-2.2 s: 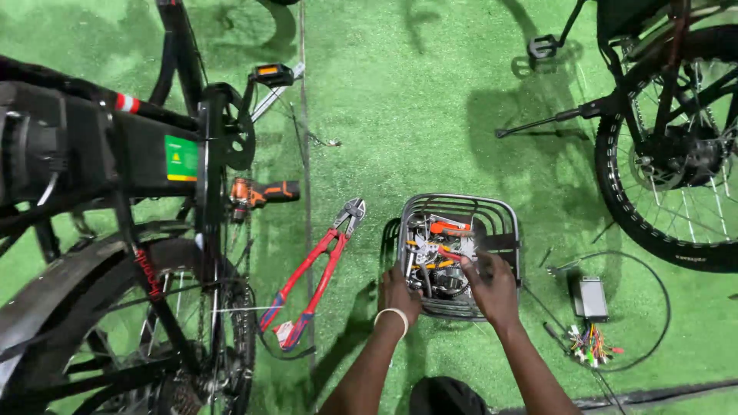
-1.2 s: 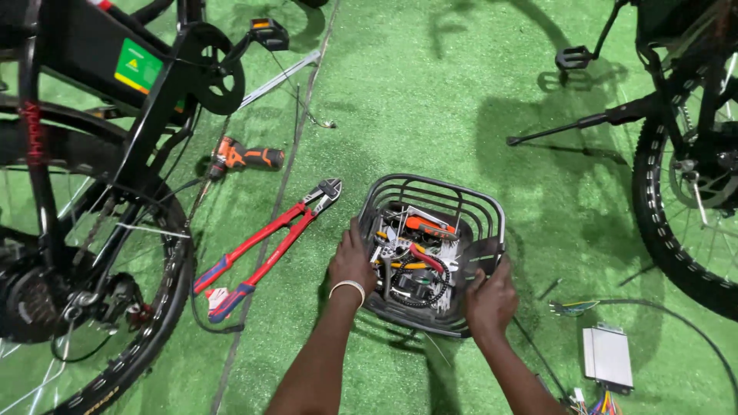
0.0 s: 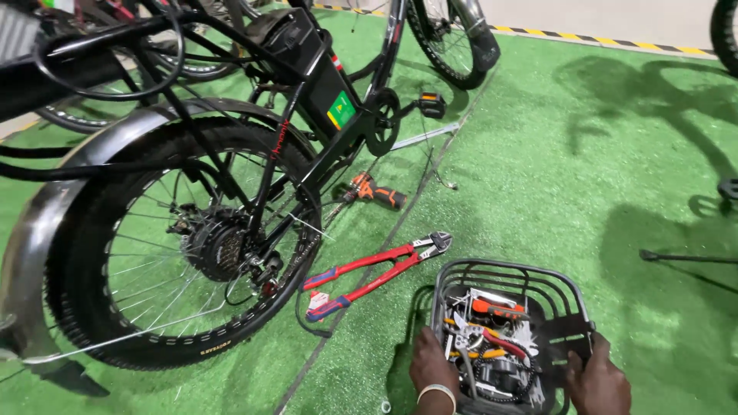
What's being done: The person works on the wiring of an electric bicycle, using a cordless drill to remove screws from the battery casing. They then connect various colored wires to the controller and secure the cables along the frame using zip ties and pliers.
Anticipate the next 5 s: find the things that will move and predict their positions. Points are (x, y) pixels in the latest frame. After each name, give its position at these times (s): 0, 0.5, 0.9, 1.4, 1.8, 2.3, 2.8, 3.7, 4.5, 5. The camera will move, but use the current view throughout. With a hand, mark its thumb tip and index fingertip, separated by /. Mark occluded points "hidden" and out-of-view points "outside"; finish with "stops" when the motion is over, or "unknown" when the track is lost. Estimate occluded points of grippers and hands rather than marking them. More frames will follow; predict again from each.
black wire basket of tools: (507, 341) (507, 342) (501, 335) (459, 381) (443, 408) outside (435, 413) (423, 414) (443, 380) (493, 321)
left hand: (436, 363)/(429, 339) (432, 367)/(425, 338) (434, 360)/(416, 321) (396, 388)/(372, 366) (346, 395)/outside (349, 411)/outside (351, 388)/(346, 405) (354, 404)/outside (388, 387)/(392, 404) (415, 370)/(419, 358)
right hand: (577, 360)/(598, 336) (571, 360)/(596, 343) (553, 350)/(579, 335) (524, 375)/(539, 369) (526, 367)/(523, 342) (534, 360)/(539, 335) (503, 372)/(539, 372) (443, 362)/(454, 357) (486, 325)/(488, 344) (494, 324)/(482, 316)

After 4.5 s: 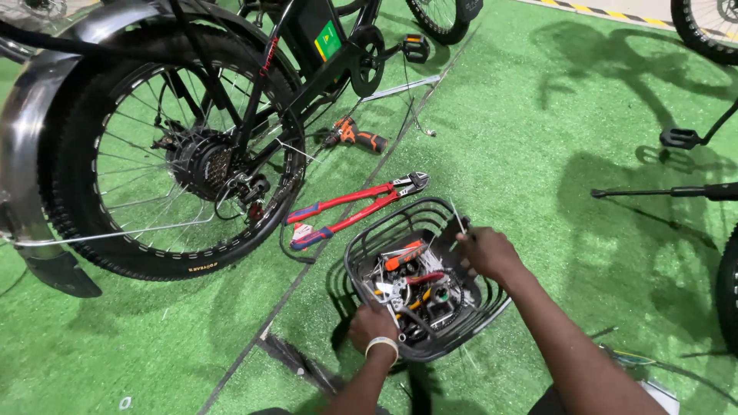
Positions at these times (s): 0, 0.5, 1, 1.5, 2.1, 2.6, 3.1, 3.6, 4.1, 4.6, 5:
black wire basket of tools: (423, 280) (462, 240) (475, 248) (444, 193) (481, 184) (485, 177) stops
white zip tie: (459, 219) (463, 215) (420, 219) hidden hidden (402, 153) (378, 145) (410, 119) (374, 65) (375, 13) outside
thin black cable with connector: (412, 111) (412, 111) (412, 111) (412, 111) (412, 111) (412, 111) (412, 111) (412, 111) (395, 83) (379, 55) (363, 0)
left hand: (372, 301)/(375, 317) (395, 289)/(399, 280) (422, 296)/(405, 275) (373, 177)/(374, 168) (426, 179)/(421, 175) (398, 149)/(405, 147) (351, 144)/(357, 144) (323, 113)/(331, 115) (315, 104)/(302, 81) (299, 101)/(298, 86) (305, 101)/(299, 86)
right hand: (462, 235)/(462, 254) (468, 233)/(458, 229) (410, 240)/(414, 237) (451, 148)/(457, 157) (454, 124)/(460, 131) (411, 158)/(410, 168) (381, 142)/(375, 142) (405, 105)/(389, 114) (355, 61)/(361, 63) (373, 21)/(378, 21) outside

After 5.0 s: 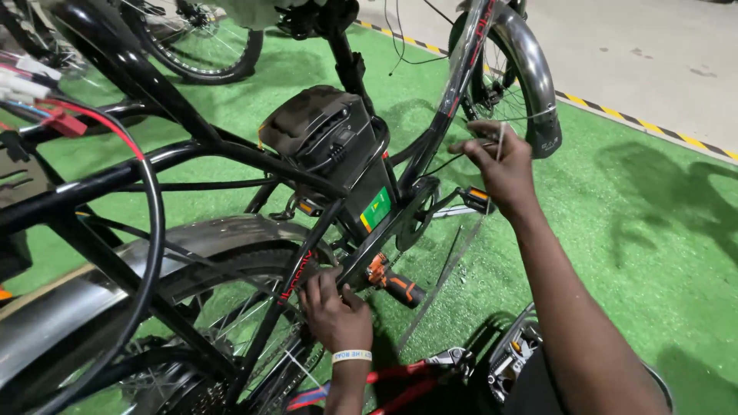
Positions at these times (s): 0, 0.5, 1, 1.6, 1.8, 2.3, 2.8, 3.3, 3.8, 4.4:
white zip tie: (500, 143) (446, 155) (426, 177) (427, 176) (431, 172) (419, 169) (456, 156) (422, 168) (426, 152) (435, 153)
thin black cable with connector: (452, 160) (438, 177) (428, 194) (417, 203) (418, 197) hidden hidden hidden hidden hidden
left hand: (345, 294)/(341, 274) (372, 297)/(364, 268) (398, 297)/(396, 292) (400, 252)/(390, 244) (391, 251)/(392, 245) (404, 245)/(410, 243) (396, 244)/(394, 239) (405, 248)/(405, 249) (407, 240)/(408, 240) (405, 235)/(407, 234)
right hand: (467, 145)/(469, 126) (424, 163)/(424, 152) (420, 186)/(417, 190) (410, 191)/(418, 190) (417, 187)/(424, 185) (421, 185)/(423, 181) (433, 166)/(431, 167) (414, 181)/(414, 181) (412, 182)/(414, 176) (423, 179)/(422, 173)

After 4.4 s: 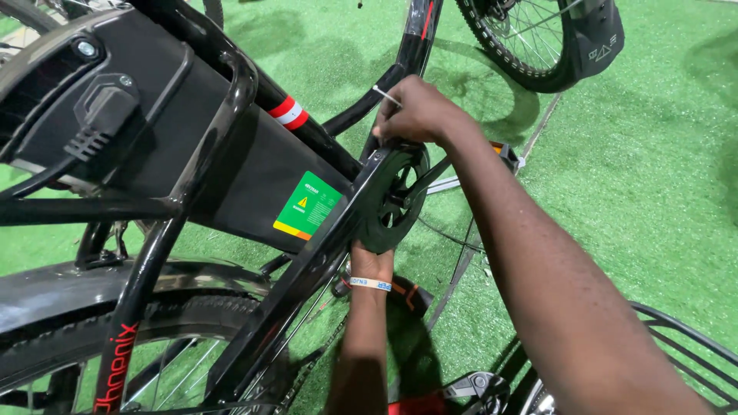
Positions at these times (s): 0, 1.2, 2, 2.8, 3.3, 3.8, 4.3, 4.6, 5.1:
white zip tie: (386, 96) (337, 151) (340, 131) (354, 131) (358, 154) (338, 219) (372, 265) (367, 274) (361, 282)
thin black cable with connector: hidden hidden hidden (337, 174) (358, 227) (379, 280) (359, 318) (364, 343) (378, 360)
left hand: (384, 221)/(389, 217) (384, 245)/(378, 230) (386, 231)/(382, 245) (380, 227)/(365, 225) (367, 254)/(371, 238) (369, 258)/(366, 258) (362, 320)/(360, 307) (372, 340)/(360, 337) (350, 342)/(361, 333)
right hand: (377, 140)/(375, 132) (351, 181)/(351, 170) (347, 176)/(348, 166) (337, 161)/(338, 150) (364, 180)/(345, 164) (327, 235)/(320, 199) (347, 277)/(354, 265) (359, 280)/(359, 266) (349, 283)/(350, 265)

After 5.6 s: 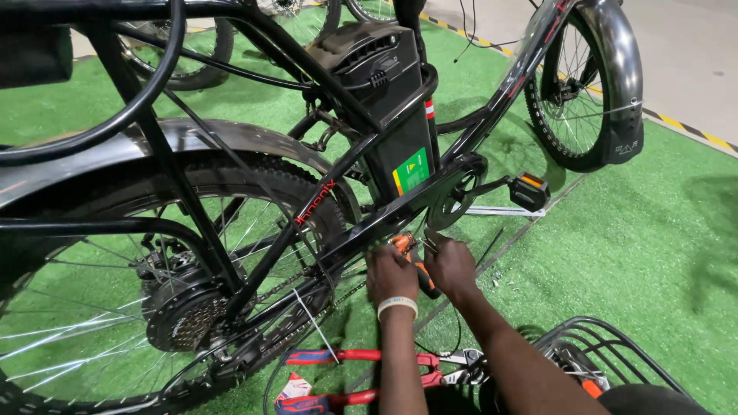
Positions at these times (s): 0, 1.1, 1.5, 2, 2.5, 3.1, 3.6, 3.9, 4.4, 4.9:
white zip tie: (427, 243) (410, 233) (422, 233) (413, 242) (413, 247) (431, 229) (434, 225) (440, 229) (437, 230) (433, 222)
thin black cable with connector: (436, 346) (430, 318) (438, 313) (422, 321) (432, 330) (409, 311) (412, 308) (417, 305) (412, 292) (417, 296)
left hand: (397, 257)/(400, 256) (394, 232)/(389, 231) (398, 229)/(391, 228) (381, 236)/(378, 239) (385, 241)/(377, 239) (396, 236)/(395, 239) (413, 230)/(402, 226) (414, 228)/(407, 225) (409, 230)/(409, 226) (406, 231)/(409, 226)
right hand: (430, 253)/(431, 248) (406, 238)/(399, 229) (410, 237)/(402, 224) (408, 242)/(405, 229) (414, 254)/(410, 246) (419, 231)/(409, 227) (420, 232)/(411, 225) (425, 227)/(416, 223) (429, 222)/(417, 219) (420, 221)/(415, 225)

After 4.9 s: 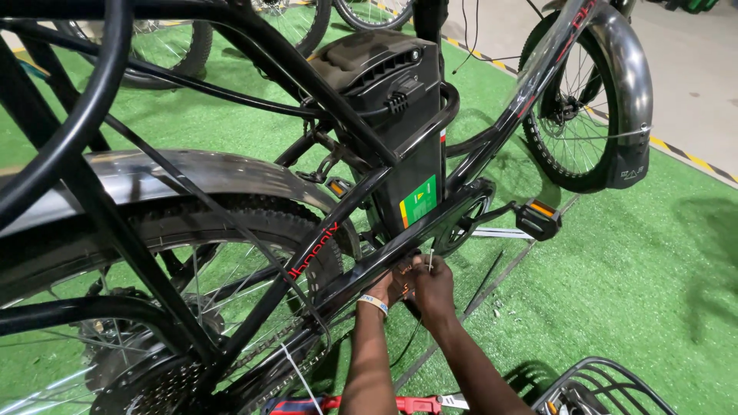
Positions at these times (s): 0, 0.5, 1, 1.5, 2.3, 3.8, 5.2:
white zip tie: (431, 261) (439, 272) (437, 274) (446, 262) (489, 264) (415, 257) (441, 266)
thin black cable with connector: (412, 337) (430, 347) (409, 372) (435, 350) (430, 258) (408, 302) (406, 268)
left hand: (398, 261)/(401, 254) (400, 262)/(403, 254) (389, 255)/(391, 257) (392, 277)/(392, 280) (352, 262)/(352, 264) (368, 275)/(365, 274) (383, 263)/(386, 258)
right hand: (418, 259)/(412, 262) (416, 276)/(413, 277) (414, 275)/(413, 274) (426, 268)/(426, 272) (462, 267)/(461, 268) (403, 267)/(401, 265) (424, 264)/(421, 262)

